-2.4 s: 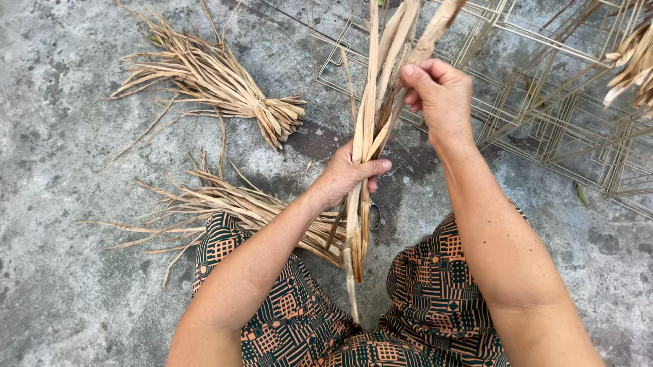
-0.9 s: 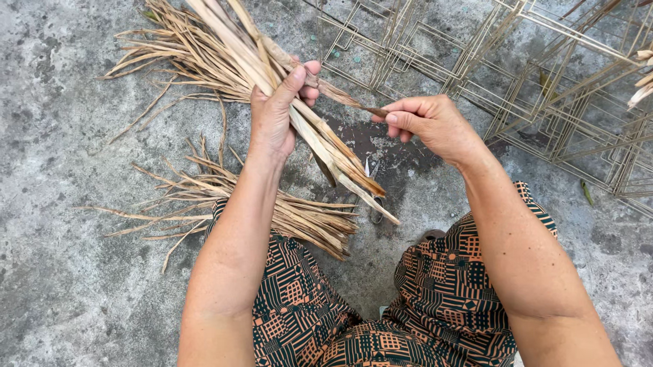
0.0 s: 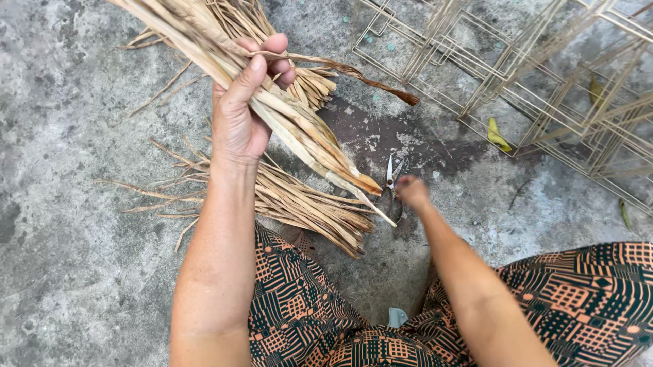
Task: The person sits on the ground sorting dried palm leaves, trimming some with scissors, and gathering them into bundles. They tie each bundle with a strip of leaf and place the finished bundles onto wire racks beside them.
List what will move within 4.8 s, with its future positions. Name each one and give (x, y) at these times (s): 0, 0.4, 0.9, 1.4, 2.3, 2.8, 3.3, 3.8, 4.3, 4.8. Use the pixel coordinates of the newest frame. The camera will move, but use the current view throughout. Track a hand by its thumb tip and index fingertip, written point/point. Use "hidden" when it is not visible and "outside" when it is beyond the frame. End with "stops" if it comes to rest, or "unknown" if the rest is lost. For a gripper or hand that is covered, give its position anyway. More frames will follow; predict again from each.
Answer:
handful of pale dried leaves: (260, 97) (249, 100) (249, 89) (277, 84) (353, 105) (352, 108) (350, 108) (347, 106) (320, 94) (315, 100)
metal scissors: (392, 187) (389, 180) (398, 168) (460, 123) (415, 161) (409, 165) (422, 166) (423, 173) (394, 199) (400, 234)
long brown-tipped leaf strip: (270, 55) (212, 59) (189, 46) (218, 51) (365, 86) (368, 82) (371, 96) (371, 93) (346, 79) (346, 91)
left hand: (259, 62)/(253, 50) (246, 79)/(231, 66) (249, 61)/(246, 50) (282, 50)/(280, 46) (378, 104)/(376, 102) (379, 94)/(373, 93) (377, 97)/(378, 91) (374, 97)/(378, 91) (343, 71)/(340, 64) (340, 78)/(342, 71)
right hand: (387, 181)/(393, 173) (369, 193)/(397, 173) (385, 181)/(407, 167) (456, 118)/(453, 116) (419, 161)/(397, 159) (415, 164)/(386, 161) (403, 169)/(400, 154) (393, 172)/(412, 148) (377, 195)/(393, 189) (401, 185)/(402, 179)

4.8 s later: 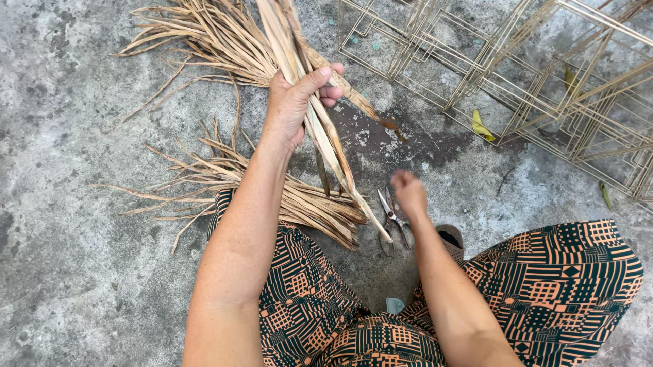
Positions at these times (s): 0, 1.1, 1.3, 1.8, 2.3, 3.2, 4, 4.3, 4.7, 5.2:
handful of pale dried leaves: (304, 92) (308, 87) (311, 87) (323, 92) (342, 100) (435, 92) (495, 68) (482, 70) (479, 74) (463, 84)
long brown-tipped leaf strip: (332, 77) (397, 126) stops
left hand: (327, 69)/(328, 64) (325, 64)/(321, 61) (330, 63)/(322, 64) (334, 62)/(340, 53) (363, 80)/(365, 74) (403, 140)/(411, 115) (373, 94)/(386, 90) (431, 136)/(413, 132) (422, 158)/(416, 138) (409, 144)/(416, 129)
right hand: (392, 176)/(392, 171) (417, 154)/(425, 144) (407, 141)/(398, 138) (381, 156)/(373, 151) (369, 166)/(371, 125) (410, 83)/(416, 85) (479, 46)/(471, 52) (470, 48)/(468, 61) (483, 44)/(466, 51) (450, 65)/(449, 47)

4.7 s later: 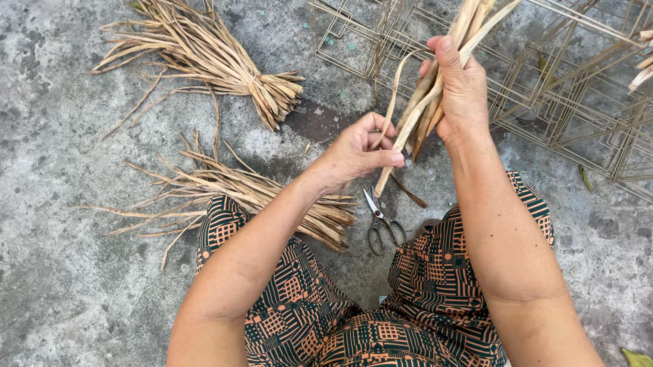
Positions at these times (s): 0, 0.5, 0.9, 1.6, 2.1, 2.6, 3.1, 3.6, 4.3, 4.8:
handful of pale dried leaves: (447, 71) (432, 81) (495, 60) (386, 80) (367, 87) (398, 87) (383, 85) (360, 91) (337, 82) (345, 83)
left hand: (399, 158)/(392, 138) (383, 146)/(390, 130) (328, 126)/(334, 127) (345, 99)/(354, 99) (333, 85)/(337, 92) (340, 94)/(346, 100) (382, 120)/(380, 113) (362, 109)/(375, 104) (346, 100)/(355, 98) (366, 108)/(370, 107)
right hand: (448, 41)/(433, 49) (417, 64)/(416, 46) (488, 35)/(489, 30) (366, 112)/(367, 101) (357, 128)/(351, 121) (382, 90)/(368, 94) (381, 84)/(371, 97) (387, 80)/(367, 93) (354, 117)/(361, 85) (347, 140)/(349, 121)

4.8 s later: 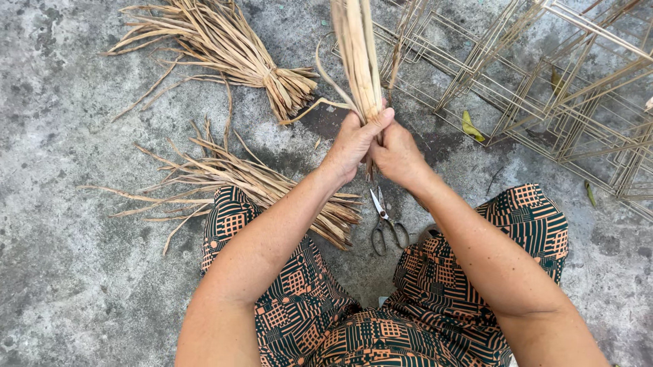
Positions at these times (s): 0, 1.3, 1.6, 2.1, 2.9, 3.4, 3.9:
handful of pale dried leaves: (362, 82) (256, 186) (269, 193) (264, 189) hidden hidden hidden
right hand: (361, 138)/(364, 119) (325, 219)/(331, 204) (322, 224)/(329, 211) (320, 229)/(328, 212) (370, 163)/(373, 150) (622, 1)/outside (640, 30)/outside

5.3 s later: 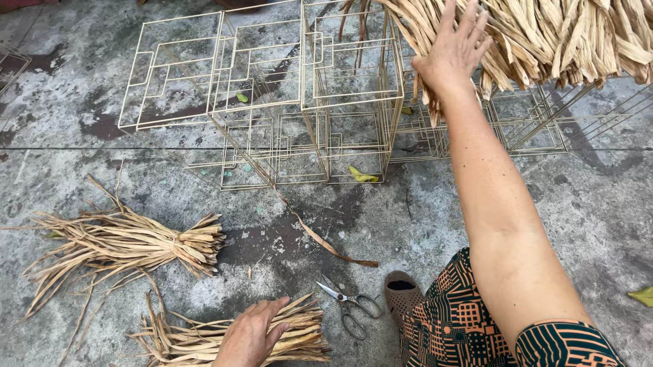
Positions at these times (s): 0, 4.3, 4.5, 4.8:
large armful of dried leaves: (464, 36) (183, 209) (219, 189) (290, 209)
left hand: (286, 327)/(286, 296) (192, 245)/(208, 228) (275, 254)/(288, 242) (352, 244)/(344, 237)
right hand: (413, 65)/outside (222, 223)/(181, 142) (310, 229)/(281, 182) (378, 241)/(363, 211)

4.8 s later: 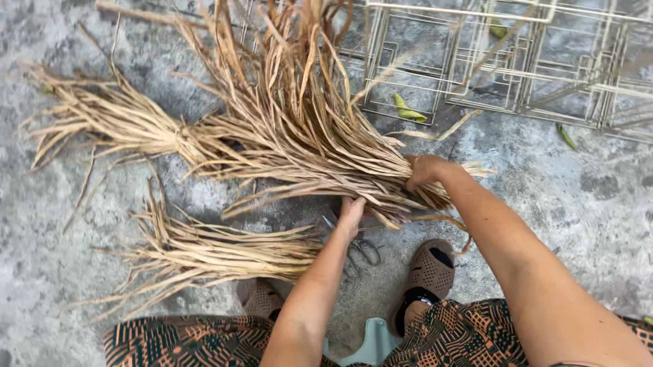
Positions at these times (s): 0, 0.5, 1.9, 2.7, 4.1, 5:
large armful of dried leaves: (311, 133) (329, 148) (358, 117) (348, 131) (345, 139) (345, 139)
small handful of dried leaves: hidden hidden hidden (323, 201) (166, 195) (163, 188)
left hand: (370, 187)/(363, 175) (367, 206)/(367, 202) (357, 157)/(346, 152) (331, 179)/(330, 174) (149, 179)/(140, 144) (127, 160)/(133, 137)
right hand: (402, 196)/(395, 154) (416, 183)/(428, 130) (345, 111)/(332, 67) (328, 143)/(324, 108) (255, 206)/(243, 176) (301, 141)/(271, 157)

